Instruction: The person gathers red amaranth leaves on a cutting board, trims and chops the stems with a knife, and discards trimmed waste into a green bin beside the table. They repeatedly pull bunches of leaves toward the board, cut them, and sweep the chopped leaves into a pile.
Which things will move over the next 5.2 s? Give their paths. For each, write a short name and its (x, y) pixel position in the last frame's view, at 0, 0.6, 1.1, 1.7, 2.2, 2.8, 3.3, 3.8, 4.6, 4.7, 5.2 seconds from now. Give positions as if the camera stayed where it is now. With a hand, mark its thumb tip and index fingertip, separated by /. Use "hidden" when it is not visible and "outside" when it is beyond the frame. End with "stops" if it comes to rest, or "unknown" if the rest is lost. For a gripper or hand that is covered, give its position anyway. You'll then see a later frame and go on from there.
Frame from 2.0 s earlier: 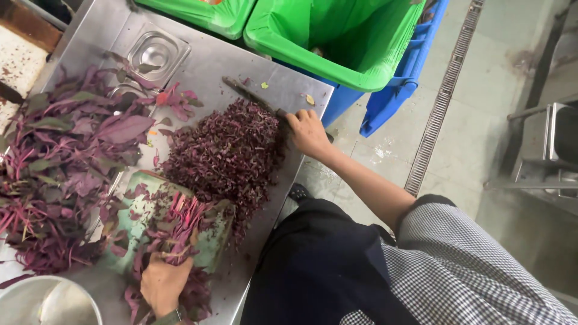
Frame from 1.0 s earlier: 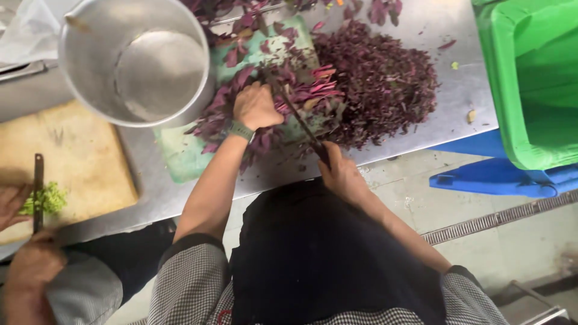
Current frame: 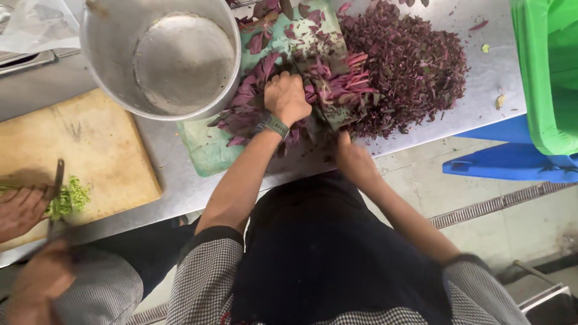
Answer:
dark-handled kitchen knife: (323, 108) (444, 84) (480, 49) (466, 70) (466, 70) (466, 70) (479, 78) (368, 126) (320, 83) (322, 84) (324, 97)
bunch of red amaranth leaves: (269, 101) (263, 105) (239, 139) (226, 165) (245, 141) (251, 164) (230, 133) (264, 100) (252, 102) (252, 103) (259, 92)
pink amaranth stem ends: (343, 83) (343, 83) (343, 83) (300, 62) outside hidden hidden hidden hidden hidden hidden
left hand: (299, 101)/(296, 91) (302, 96)/(290, 86) (257, 140)/(248, 119) (243, 167)/(234, 147) (259, 148)/(251, 126) (269, 162)/(257, 144) (277, 122)/(269, 108) (308, 95)/(300, 81) (308, 103)/(288, 68) (308, 108)/(289, 70) (294, 97)/(300, 77)
right hand: (342, 149)/(346, 143) (421, 128)/(433, 129) (448, 93)/(473, 70) (303, 78)/(278, 56) (549, 60)/outside (530, 97)/(540, 82) (461, 102)/(467, 91) (353, 162)/(360, 148) (318, 128)/(320, 114) (319, 128)/(324, 113) (325, 135)/(332, 122)

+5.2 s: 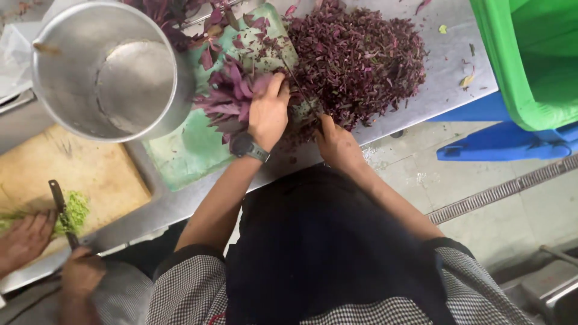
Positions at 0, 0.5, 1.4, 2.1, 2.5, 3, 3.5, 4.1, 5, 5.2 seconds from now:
dark-handled kitchen knife: (306, 94) (306, 99) (302, 102) (304, 108) (299, 91) (301, 110) (299, 87) (320, 92) (323, 73) (323, 78)
bunch of red amaranth leaves: (244, 97) (242, 100) (239, 101) (241, 100) (241, 100) (240, 101) (242, 99) (245, 100) (266, 95) (265, 94)
left hand: (280, 98)/(283, 76) (284, 100)/(282, 86) (281, 98)/(279, 85) (280, 98)/(279, 86) (283, 99)/(282, 85) (280, 99)/(279, 83) (283, 91)/(280, 86) (264, 97)/(264, 76) (291, 99)/(291, 71) (282, 92)/(293, 72)
right hand: (317, 132)/(322, 119) (315, 135)/(328, 133) (320, 143)/(336, 145) (320, 151)/(338, 152) (304, 124)/(318, 121) (314, 145)/(329, 144) (313, 129)/(327, 129) (324, 127)/(337, 126) (324, 121)/(338, 120) (324, 119)/(336, 113)

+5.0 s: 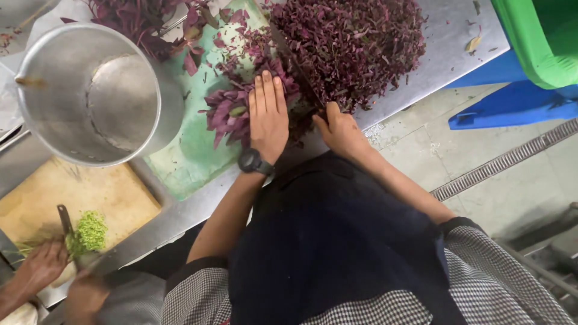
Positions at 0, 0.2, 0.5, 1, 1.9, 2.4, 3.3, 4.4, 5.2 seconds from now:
dark-handled kitchen knife: (298, 74) (297, 80) (295, 85) (286, 80) (297, 102) (285, 93) (279, 98) (292, 84) (394, 26)
bunch of red amaranth leaves: (249, 104) (248, 103) (243, 106) (239, 105) (240, 107) (253, 105) (252, 107) (246, 104) (222, 88)
left hand: (276, 103)/(270, 75) (265, 98)/(272, 76) (269, 98)/(267, 81) (266, 94)/(267, 78) (266, 94)/(265, 80) (272, 95)/(274, 83) (272, 95)/(273, 83) (261, 86)/(255, 61) (241, 86)/(231, 54)
right hand: (315, 120)/(329, 116) (312, 118)/(324, 110) (309, 126)/(323, 122) (299, 110)/(313, 107) (316, 137)/(332, 134) (294, 118)/(309, 116) (289, 122)/(302, 121) (306, 120)/(321, 118) (395, 68)/(405, 54)

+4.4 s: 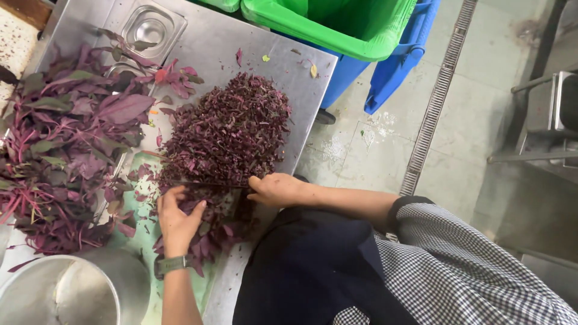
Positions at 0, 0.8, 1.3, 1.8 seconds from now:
dark-handled kitchen knife: (219, 185) (256, 93) (247, 110) hidden
bunch of red amaranth leaves: (201, 224) (176, 227) (147, 254) hidden
left hand: (202, 203)/(185, 191) (189, 214)/(166, 199) (173, 267)/(162, 269) (229, 320)/outside
right hand: (250, 199)/(261, 188) (284, 112)/(282, 99) (293, 144)/(288, 137) (290, 239)/(291, 235)

